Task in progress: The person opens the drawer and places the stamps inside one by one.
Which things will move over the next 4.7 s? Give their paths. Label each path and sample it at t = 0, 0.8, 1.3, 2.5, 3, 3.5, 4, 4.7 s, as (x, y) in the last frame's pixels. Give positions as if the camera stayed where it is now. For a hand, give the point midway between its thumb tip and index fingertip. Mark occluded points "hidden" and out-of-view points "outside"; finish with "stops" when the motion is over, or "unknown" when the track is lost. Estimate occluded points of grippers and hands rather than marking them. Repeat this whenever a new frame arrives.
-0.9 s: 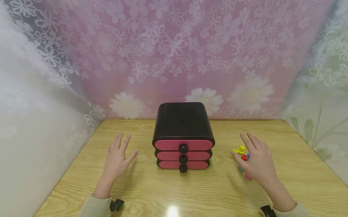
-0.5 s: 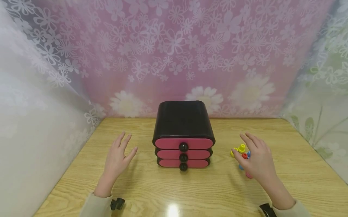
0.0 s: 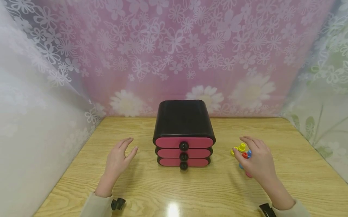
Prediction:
left hand: (139, 143) (142, 140) (144, 136) (156, 124) (160, 121) (163, 119) (166, 118) (168, 119)
right hand: (240, 144) (236, 146) (230, 149) (207, 155) (200, 156) (195, 155) (191, 154) (188, 151)

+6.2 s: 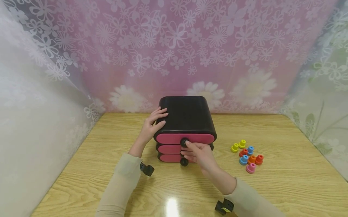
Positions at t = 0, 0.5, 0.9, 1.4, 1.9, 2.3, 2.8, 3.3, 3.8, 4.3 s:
pink top drawer with black knob: (185, 139) (185, 141) (185, 143) (185, 147) (186, 152) (185, 156) (186, 159) (186, 161) stops
right hand: (188, 144) (188, 146) (188, 148) (187, 152) (187, 158) (188, 161) (188, 166) (188, 168) stops

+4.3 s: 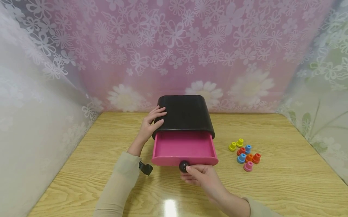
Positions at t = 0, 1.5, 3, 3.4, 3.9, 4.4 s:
right hand: (187, 168) (190, 172) (230, 159) (244, 151) (251, 143) (253, 135)

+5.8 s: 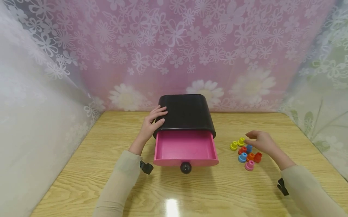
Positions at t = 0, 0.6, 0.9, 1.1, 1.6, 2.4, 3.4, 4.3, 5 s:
yellow stamp: (241, 142) (241, 141) (241, 141) (242, 139) (245, 132) (228, 132) (190, 142) (171, 148) (167, 149)
right hand: (248, 138) (244, 139) (244, 139) (246, 137) (249, 131) (233, 132) (194, 142) (175, 147) (169, 150)

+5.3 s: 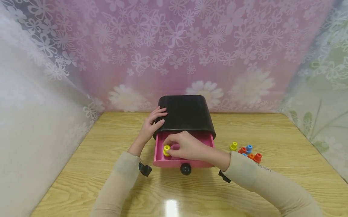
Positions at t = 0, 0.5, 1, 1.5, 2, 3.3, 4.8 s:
right hand: (169, 150) (169, 152) (169, 152) (169, 153) (172, 149) (235, 138) (261, 158)

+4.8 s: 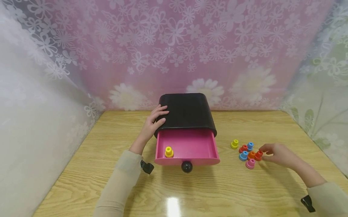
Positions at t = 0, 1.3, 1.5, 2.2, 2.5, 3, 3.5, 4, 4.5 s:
red stamp: (259, 156) (260, 150) (258, 147) (241, 142) (230, 141) (209, 137) (192, 140) (184, 146) (184, 149)
right hand: (263, 155) (265, 150) (264, 147) (249, 141) (238, 140) (216, 138) (197, 140) (189, 147) (189, 150)

